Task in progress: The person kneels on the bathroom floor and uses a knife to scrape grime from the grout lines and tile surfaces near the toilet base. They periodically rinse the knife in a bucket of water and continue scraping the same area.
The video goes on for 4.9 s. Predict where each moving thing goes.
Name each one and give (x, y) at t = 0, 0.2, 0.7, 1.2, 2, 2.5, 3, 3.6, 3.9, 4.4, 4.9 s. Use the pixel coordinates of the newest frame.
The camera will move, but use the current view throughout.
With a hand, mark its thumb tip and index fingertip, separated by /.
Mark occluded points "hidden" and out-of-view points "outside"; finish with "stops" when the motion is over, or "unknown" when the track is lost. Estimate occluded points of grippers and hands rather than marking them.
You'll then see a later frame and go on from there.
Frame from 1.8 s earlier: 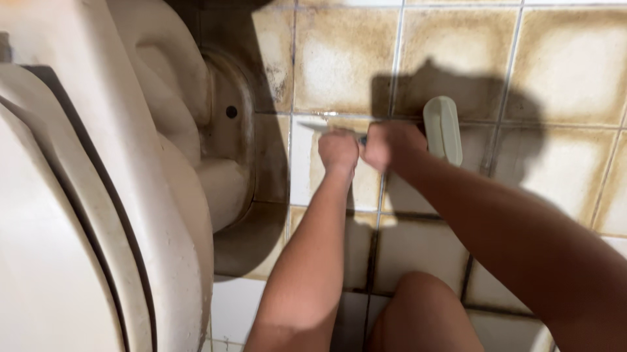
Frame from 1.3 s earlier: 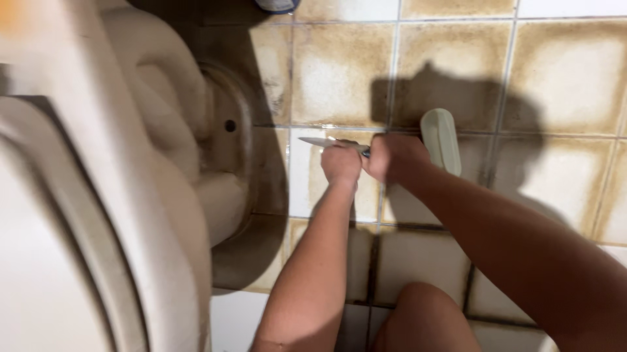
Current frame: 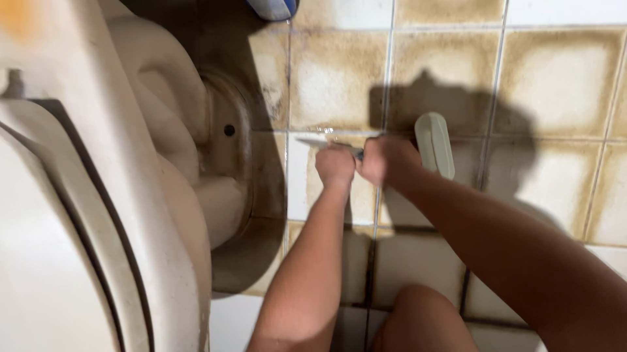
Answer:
black-handled knife: (347, 150) (340, 135) (335, 137) (332, 140) (347, 173) (363, 175) (365, 179) (356, 172) (358, 158) (353, 144) (348, 146)
left hand: (332, 137)/(338, 150) (331, 140)/(344, 156) (325, 138)/(338, 151) (329, 129)/(338, 137) (274, 168)/(296, 156) (297, 170)/(308, 172) (314, 176)/(315, 172) (330, 168)/(331, 180) (337, 145)/(341, 150) (334, 137)/(343, 145) (339, 137)/(347, 149)
right hand: (354, 157)/(376, 161) (353, 155)/(374, 159) (346, 150)/(364, 151) (345, 153)/(363, 153) (338, 191)/(352, 210) (343, 186)/(355, 202) (343, 194)/(357, 205) (358, 191)/(373, 200) (365, 175)/(381, 180) (372, 164)/(385, 165) (369, 167)/(381, 165)

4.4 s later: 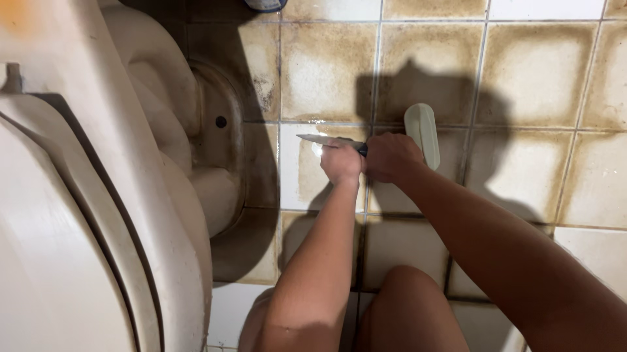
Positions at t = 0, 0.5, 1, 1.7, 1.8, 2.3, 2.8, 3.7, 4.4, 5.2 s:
black-handled knife: (349, 145) (345, 147) (340, 147) (349, 150) (346, 143) (348, 142) (352, 158) (353, 141) (349, 133) (353, 127)
left hand: (331, 138)/(339, 146) (335, 138)/(343, 149) (332, 137)/(345, 148) (340, 136)/(348, 148) (344, 138)/(348, 150) (357, 147)/(356, 156) (346, 144)/(348, 151) (351, 143)/(353, 153) (348, 136)/(352, 141) (347, 136)/(352, 148)
right hand: (368, 165)/(380, 165) (365, 167)/(376, 165) (364, 162)/(372, 158) (367, 165)/(380, 161) (366, 165)/(377, 159) (371, 167)/(380, 166) (379, 172)/(386, 171) (379, 168)/(384, 167) (372, 165)/(381, 160) (375, 156)/(383, 156)

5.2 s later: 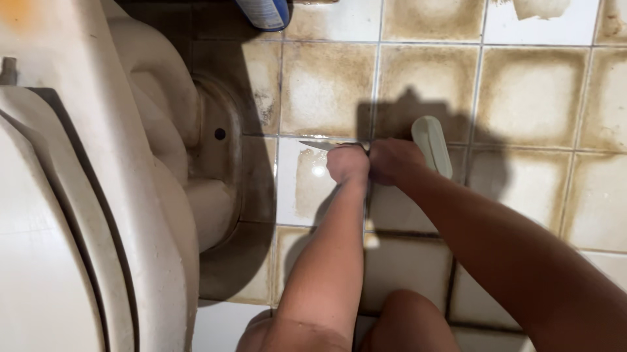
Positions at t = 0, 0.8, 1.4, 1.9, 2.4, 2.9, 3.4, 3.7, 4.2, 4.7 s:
black-handled knife: (351, 148) (358, 156) (363, 158) (364, 169) (367, 172) (367, 154) (374, 172) (380, 173) (384, 157) (378, 197)
left hand: (346, 157)/(350, 168) (352, 153)/(358, 166) (354, 165)/(359, 175) (355, 161)/(362, 173) (364, 164)/(363, 174) (360, 156)/(366, 169) (359, 159)/(364, 171) (365, 161)/(370, 173) (374, 153)/(375, 167) (363, 197)/(362, 200)
right hand: (371, 176)/(379, 175) (380, 181)/(388, 182) (385, 186)/(393, 188) (386, 188)/(393, 188) (386, 188)/(395, 186) (389, 178)/(397, 180) (391, 181)/(399, 180) (397, 186)/(405, 185) (397, 183)/(408, 185) (376, 211)/(394, 221)

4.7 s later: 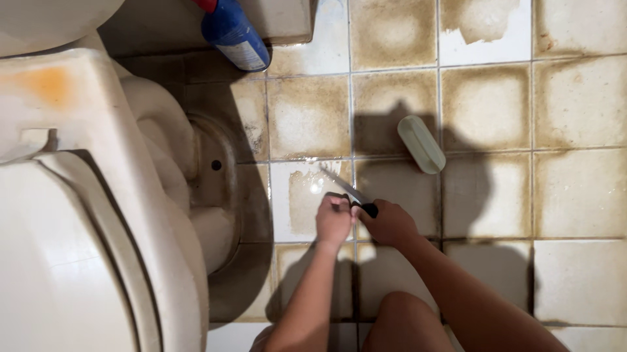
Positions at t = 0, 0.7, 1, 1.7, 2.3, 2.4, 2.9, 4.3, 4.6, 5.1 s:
black-handled knife: (358, 198) (348, 187) (352, 193) (348, 177) (350, 173) (352, 184) (358, 189) (358, 172) (358, 176) (354, 169)
left hand: (345, 199)/(345, 202) (315, 201)/(315, 201) (324, 198)/(327, 205) (341, 174)/(347, 181) (342, 171)/(349, 181) (345, 174)/(352, 183) (347, 173)/(352, 181) stops
right hand: (357, 210)/(375, 218) (342, 205)/(355, 218) (351, 199)/(359, 217) (352, 184)/(374, 188) (363, 191)/(379, 194) (361, 198)/(377, 202) (370, 204)/(379, 207) (371, 193)/(379, 195) (369, 189)/(382, 193) (364, 182)/(381, 190)

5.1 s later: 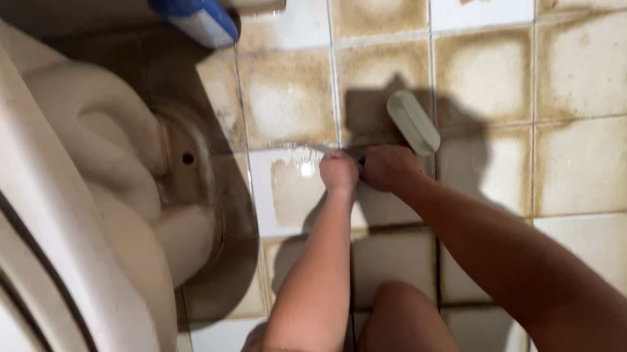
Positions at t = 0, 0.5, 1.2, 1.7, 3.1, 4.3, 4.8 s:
left hand: (340, 158)/(348, 166) (338, 157)/(350, 166) (334, 158)/(347, 166) (324, 162)/(313, 166) (326, 155)/(332, 165) stops
right hand: (360, 172)/(379, 178) (354, 168)/(376, 173) (344, 167)/(381, 172) (341, 164)/(377, 168) (345, 161)/(381, 164) (346, 167)/(384, 173) (341, 166)/(375, 161)

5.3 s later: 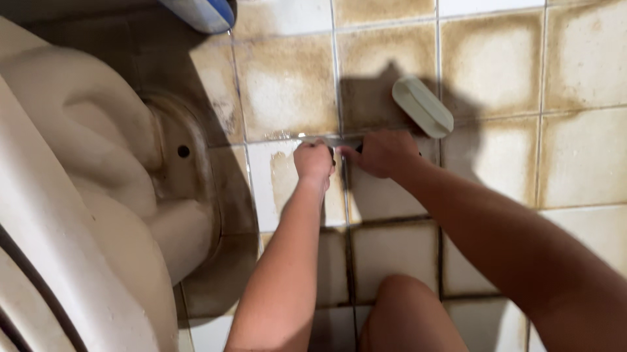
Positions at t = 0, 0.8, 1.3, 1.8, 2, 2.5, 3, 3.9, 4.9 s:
black-handled knife: (346, 144) (338, 156) (340, 151) (332, 151) (334, 158) (325, 149) (323, 151) (333, 151) (329, 195)
left hand: (319, 146)/(325, 152) (313, 146)/(321, 153) (314, 146)/(322, 154) (305, 147)/(315, 155) (306, 146)/(316, 152) (299, 148)/(310, 156) (296, 152)/(306, 156) (305, 147)/(313, 153) (295, 203)/(296, 199)
right hand: (339, 157)/(376, 165) (333, 161)/(370, 168) (335, 163)/(371, 170) (326, 161)/(365, 166) (323, 161)/(363, 164) (316, 161)/(350, 159) (315, 162)/(351, 166) (323, 161)/(363, 171) (320, 207)/(322, 230)

